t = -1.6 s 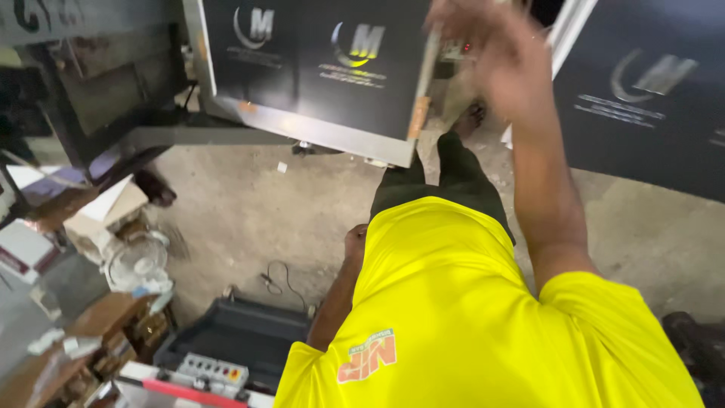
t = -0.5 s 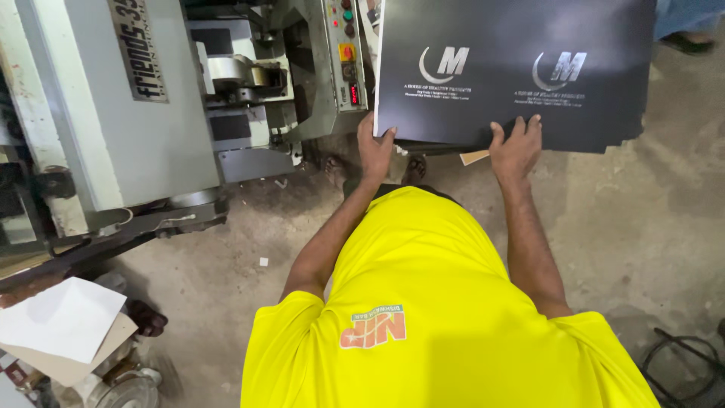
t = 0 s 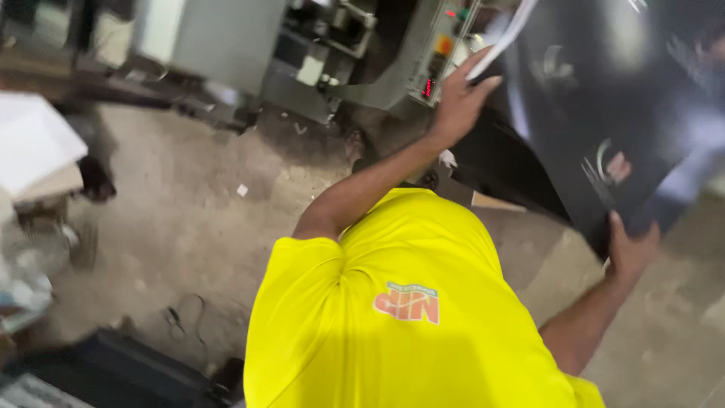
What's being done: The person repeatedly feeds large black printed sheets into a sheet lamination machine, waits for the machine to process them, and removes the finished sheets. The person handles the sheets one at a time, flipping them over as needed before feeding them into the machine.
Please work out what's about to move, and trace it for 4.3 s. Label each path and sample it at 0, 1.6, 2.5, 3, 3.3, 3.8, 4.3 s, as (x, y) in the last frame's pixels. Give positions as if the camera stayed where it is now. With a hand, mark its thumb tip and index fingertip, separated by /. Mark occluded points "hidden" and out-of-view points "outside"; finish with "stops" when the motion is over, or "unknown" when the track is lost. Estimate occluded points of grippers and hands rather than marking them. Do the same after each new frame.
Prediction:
black printed sheet: (617, 96) (298, 34) hidden hidden hidden hidden hidden
black printed sheet: hidden (511, 99) (619, 89) (543, 6) outside (377, 22) (259, 11)
left hand: (498, 81)/(494, 50) (197, 13)/(196, 9) (475, 126)/(469, 93) outside outside (244, 37)/(242, 37) outside
right hand: (611, 212)/(643, 211) (396, 43)/(406, 23) (560, 163)/(585, 164) (585, 173)/(600, 165) (545, 72)/(559, 57) (427, 47)/(449, 26) (317, 23)/outside

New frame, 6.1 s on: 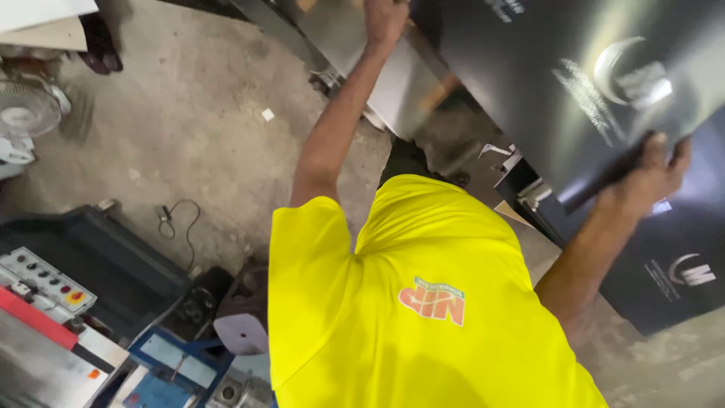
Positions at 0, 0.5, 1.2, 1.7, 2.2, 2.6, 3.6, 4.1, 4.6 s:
black printed sheet: (589, 68) (515, 60) hidden hidden hidden hidden hidden hidden hidden
black printed sheet: (674, 261) (674, 261) (674, 261) (675, 144) (693, 116) (637, 26) outside hidden hidden
black printed sheet: hidden hidden hidden hidden (674, 235) (674, 235) (674, 235) (674, 235) outside
right hand: (655, 139)/(682, 129) (564, 86)/(593, 72) (636, 162)/(668, 167) (618, 198)/(637, 210) (650, 246)/(657, 238) (686, 162)/(705, 148) (543, 16)/outside (689, 150)/(722, 149) (631, 190)/(652, 202)

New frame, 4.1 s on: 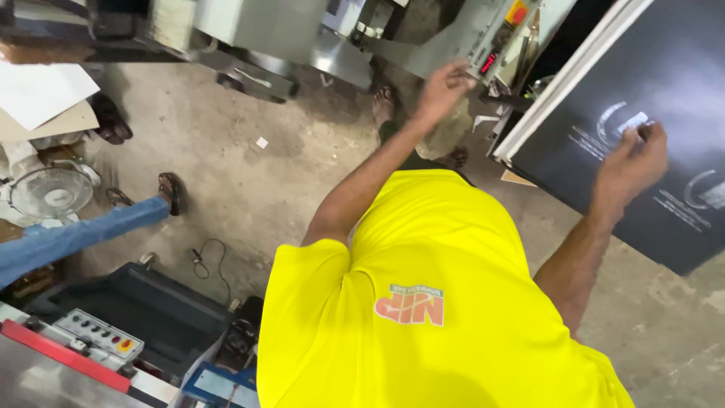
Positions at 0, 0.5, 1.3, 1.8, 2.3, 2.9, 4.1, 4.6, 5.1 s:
black printed sheet: (646, 125) (654, 113) outside outside outside hidden hidden hidden hidden
black printed sheet: hidden hidden (673, 150) (673, 150) (673, 150) (673, 150) outside outside outside
left hand: (474, 82)/(468, 61) (518, 145)/(507, 111) outside unknown
right hand: (627, 122)/(660, 114) (598, 164)/(624, 170) (620, 72)/(661, 51) (481, 4)/outside outside (593, 161)/(628, 172) outside outside outside

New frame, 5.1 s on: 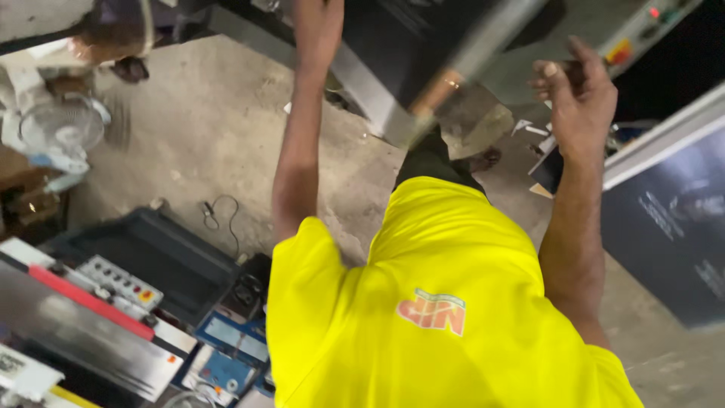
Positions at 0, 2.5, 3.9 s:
black printed sheet: (676, 227) (593, 50) (502, 33)
left hand: outside (140, 41)/(122, 31) unknown
right hand: (555, 71)/(574, 45) (659, 158)/(704, 142) (567, 60)/(608, 37)

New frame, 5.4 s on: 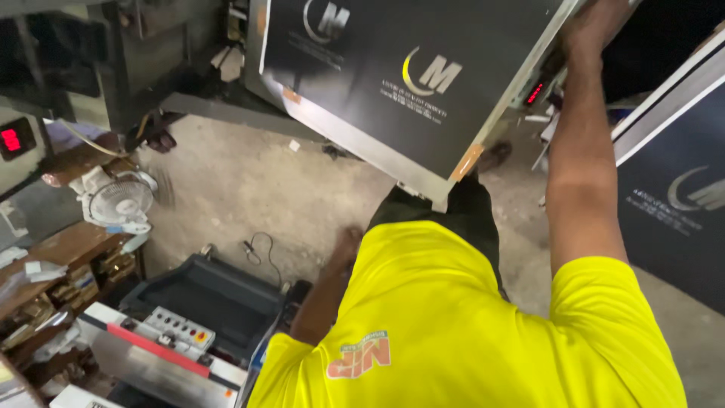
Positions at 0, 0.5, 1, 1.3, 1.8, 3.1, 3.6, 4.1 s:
black printed sheet: (683, 193) (683, 193) (683, 193) (683, 193) (677, 176) (372, 32) (294, 82) hidden
left hand: (361, 208)/(359, 201) (373, 211)/(370, 206) (396, 195)/(395, 186) (470, 180)/(458, 151) (485, 188)/(483, 167) unknown
right hand: (561, 7)/outside (524, 87)/(559, 57) (608, 241)/(621, 232) (595, 236)/(637, 245) (612, 244)/(629, 245) (447, 55)/(478, 26) (390, 90)/(403, 66) (578, 191)/(623, 201)

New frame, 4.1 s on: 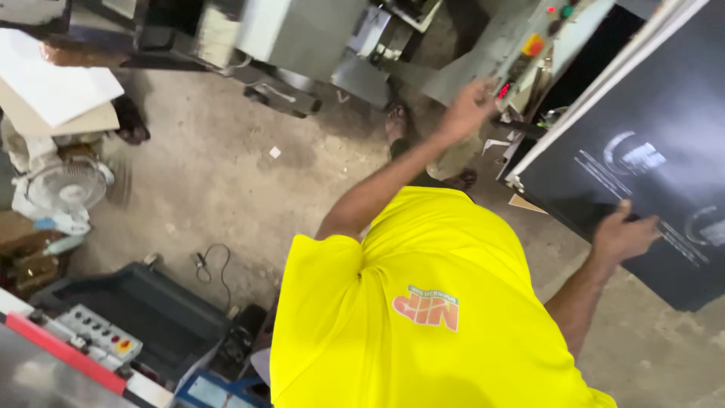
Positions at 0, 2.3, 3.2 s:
black printed sheet: hidden (618, 130) (691, 150)
left hand: (501, 101)/(500, 83) outside (535, 134)/(534, 108)
right hand: (623, 194)/(659, 206) (509, 54)/(531, 33) (638, 187)/(653, 187)

